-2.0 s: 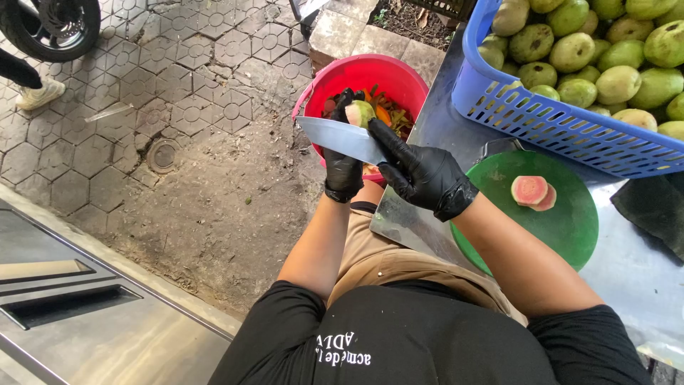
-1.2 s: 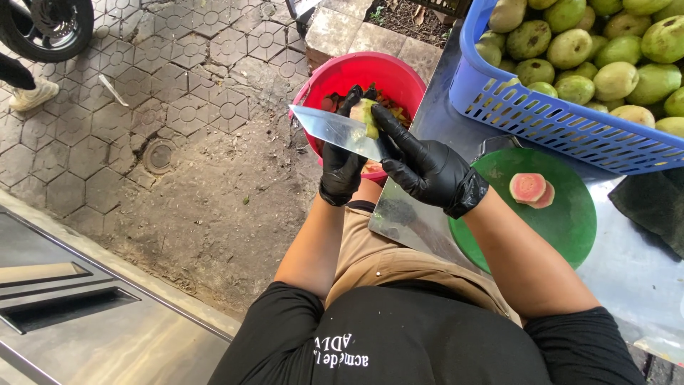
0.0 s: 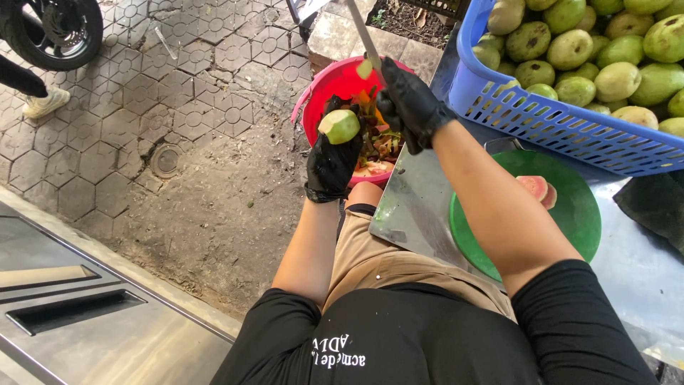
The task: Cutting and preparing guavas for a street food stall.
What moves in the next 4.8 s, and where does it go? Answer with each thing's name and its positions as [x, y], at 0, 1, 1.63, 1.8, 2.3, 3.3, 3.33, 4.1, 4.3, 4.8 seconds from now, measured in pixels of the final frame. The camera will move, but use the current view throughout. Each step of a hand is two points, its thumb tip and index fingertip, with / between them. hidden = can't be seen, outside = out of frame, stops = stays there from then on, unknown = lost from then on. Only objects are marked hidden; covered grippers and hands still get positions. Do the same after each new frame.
large kitchen knife: [370, 48] [344, 131] [375, 75] [450, 56] [628, 191] [650, 248] [651, 249] [513, 204] [520, 213] [579, 216]
small guava end piece: [340, 126] [341, 111] [391, 156] [449, 191] [471, 217] stops
pink guava half with green skin: [533, 187] [533, 187] [533, 187] [528, 186] [515, 183] [536, 188] [540, 186] [508, 164] [513, 166] [510, 179]
left hand: [320, 135]/[335, 101] [338, 125]/[328, 101] [405, 169]/[391, 135] [457, 206]/[457, 175] [508, 201]/[523, 159] [526, 203]/[546, 171] [532, 204]/[549, 172] [486, 156]/[514, 149] [476, 160]/[507, 150] [479, 190]/[495, 161]
right hand: [387, 60]/[371, 74] [364, 154]/[363, 106] [386, 92]/[384, 78] [455, 65]/[454, 37] [649, 202]/[605, 202] [660, 277]/[654, 238] [658, 280]/[653, 241] [518, 251]/[553, 205] [521, 257]/[556, 209] [576, 259]/[584, 210]

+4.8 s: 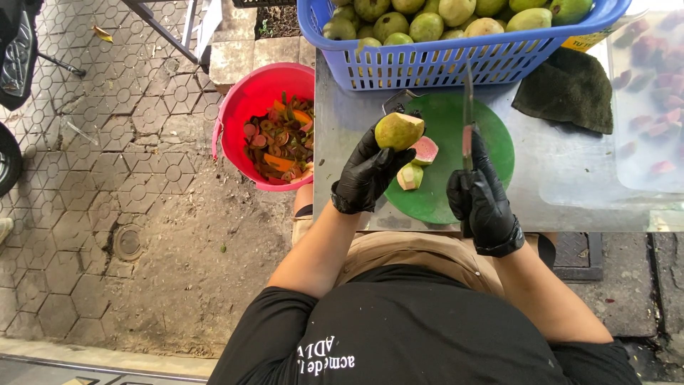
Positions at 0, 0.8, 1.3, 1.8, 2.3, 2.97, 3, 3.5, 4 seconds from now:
large kitchen knife: [468, 139] [416, 117] [377, 170] [372, 169] [372, 165] [369, 164] [370, 165] [362, 161] [352, 150]
pink guava half with green skin: [399, 132] [413, 150] [378, 138] [385, 137] [385, 138] [385, 146] [386, 147] [380, 150] [373, 155]
left hand: [385, 151]/[389, 120] [399, 155]/[399, 120] [362, 123]/[383, 114] [364, 122]/[387, 121] [362, 128]/[384, 122] [364, 133]/[381, 126] [367, 132]/[382, 127] [375, 140]/[396, 132] [376, 149]/[392, 123]
right hand: [477, 178]/[474, 131] [421, 167]/[450, 96] [405, 199]/[404, 149] [397, 193]/[398, 145] [396, 190]/[399, 140] [396, 191]/[397, 143] [396, 192]/[398, 143] [396, 188]/[393, 142] [385, 179]/[374, 137]

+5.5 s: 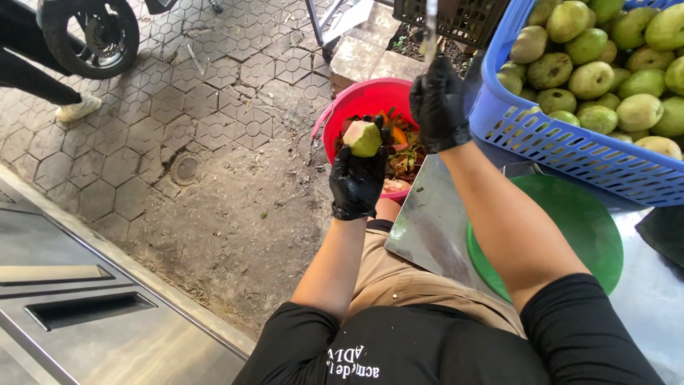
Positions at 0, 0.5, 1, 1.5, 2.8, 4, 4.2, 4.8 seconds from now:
large kitchen knife: [431, 37] [393, 58] [428, 61] [620, 215] [612, 287] [535, 237] [541, 242] [532, 238]
pink guava half with green skin: [362, 138] [333, 148] [345, 147] [532, 177] [576, 210] [521, 173] stops
thick pink guava slice: [541, 211] [541, 211] [541, 211] [541, 211] [541, 211] [553, 224] stops
left hand: [343, 148]/[359, 121] [318, 157]/[332, 137] [331, 153]/[343, 138] [522, 168]/[527, 162] [560, 220]/[581, 204] [511, 239]/[510, 208] stops
right hand: [440, 61]/[422, 56] [404, 53]/[388, 74] [441, 37]/[414, 62] [616, 238]/[609, 220] [582, 305]/[638, 293] [540, 271]/[542, 232] [543, 281]/[548, 242] [519, 281]/[541, 239]

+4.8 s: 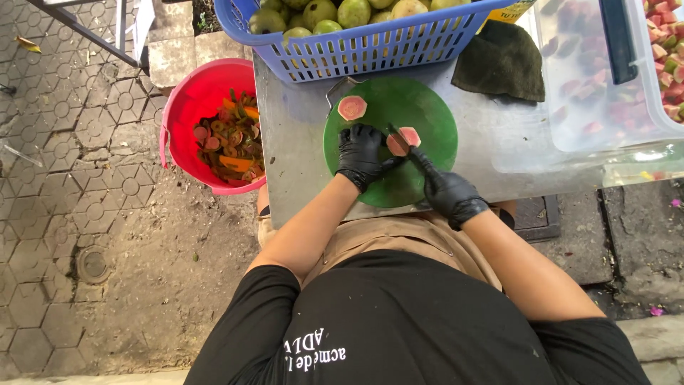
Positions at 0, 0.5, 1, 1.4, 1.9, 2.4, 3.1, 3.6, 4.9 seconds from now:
large kitchen knife: [411, 151] [456, 152] [441, 149] [428, 156] [424, 155] [415, 151] [446, 163] [426, 171] [673, 151]
thick pink guava slice: [403, 141] [412, 139] [413, 144] [412, 142] [413, 139] [410, 141] [418, 139] [413, 141] hidden
left hand: [400, 161]/[382, 138] [415, 161]/[415, 129] [402, 160]/[409, 124] [406, 158]/[402, 135] [406, 154]/[394, 139] [405, 160]/[392, 142] [432, 165]/[420, 109] [418, 144]/[422, 131] [366, 168]/[373, 137]
right hand: [424, 193]/[417, 148] [464, 181]/[459, 144] [451, 187]/[443, 147] [437, 191]/[430, 149] [438, 188]/[425, 150] [426, 183]/[419, 144] [451, 182]/[456, 150] [430, 188]/[429, 154] [635, 188]/outside

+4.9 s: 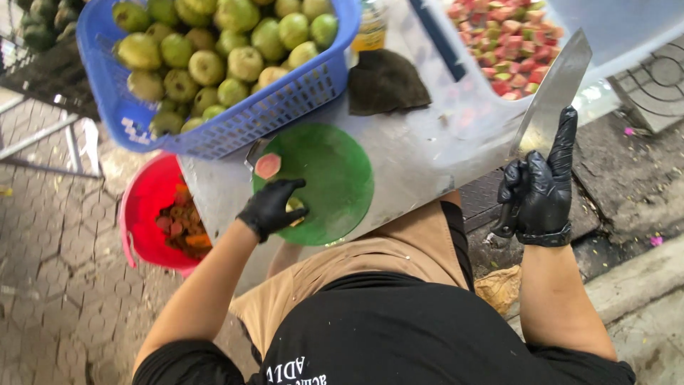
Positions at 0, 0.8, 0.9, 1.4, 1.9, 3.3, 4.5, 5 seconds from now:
large kitchen knife: [545, 118] [337, 182] [334, 184] [331, 188] [361, 179] [366, 187] [452, 114] [330, 189]
small guava end piece: [294, 210] [317, 176] [316, 177] [315, 176] [324, 174] [329, 175] hidden hidden
pink guava half with green skin: [267, 166] [267, 166] [267, 166] [267, 166] [267, 166] [267, 166] hidden [285, 191]
left hand: [304, 213]/[303, 183] [326, 192]/[302, 162] [325, 192]/[301, 162] [321, 190]/[303, 171] [323, 185]/[331, 161] [330, 190]/[319, 156] [292, 175]/[287, 156] [300, 196]/[277, 173]
right hand: [529, 160]/[569, 119] [362, 207]/[341, 179] [360, 209]/[337, 180] [346, 225]/[326, 182] [379, 201]/[362, 169] [382, 205]/[372, 175] [465, 162]/[468, 112] [352, 210]/[335, 183]

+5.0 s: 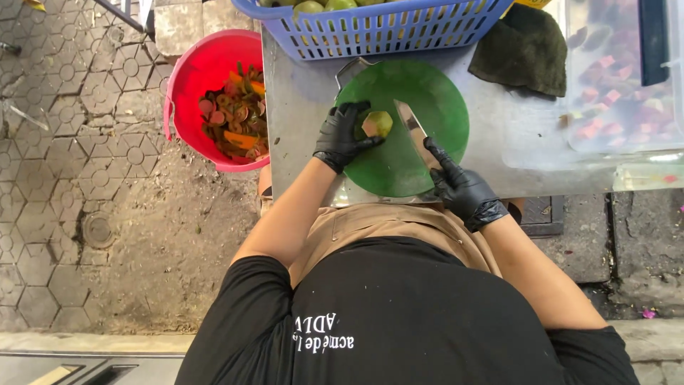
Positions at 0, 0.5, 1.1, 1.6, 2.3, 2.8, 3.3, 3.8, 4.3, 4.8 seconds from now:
large kitchen knife: [421, 142] [405, 141] [399, 141] [427, 137] [414, 140] [437, 142] [522, 137] [649, 130] [471, 134] [431, 146]
pink guava half with green skin: [376, 125] [385, 128] [384, 126] [390, 126] [398, 119] [427, 103] hidden hidden hidden hidden
whole green guava: hidden hidden hidden hidden hidden hidden hidden outside [412, 100] [396, 128]
left hand: [379, 137]/[366, 103] [384, 142]/[375, 119] [376, 140]/[365, 131] [385, 139]/[393, 114] [394, 135]/[388, 117] [422, 122]/[430, 87] unknown
right hand: [432, 174]/[431, 138] [426, 168]/[411, 134] [417, 170]/[404, 134] [437, 169]/[435, 133] [429, 165]/[420, 131] [445, 158]/[443, 128] outside [621, 184]/outside [477, 180]/[489, 135] [442, 182]/[439, 142]

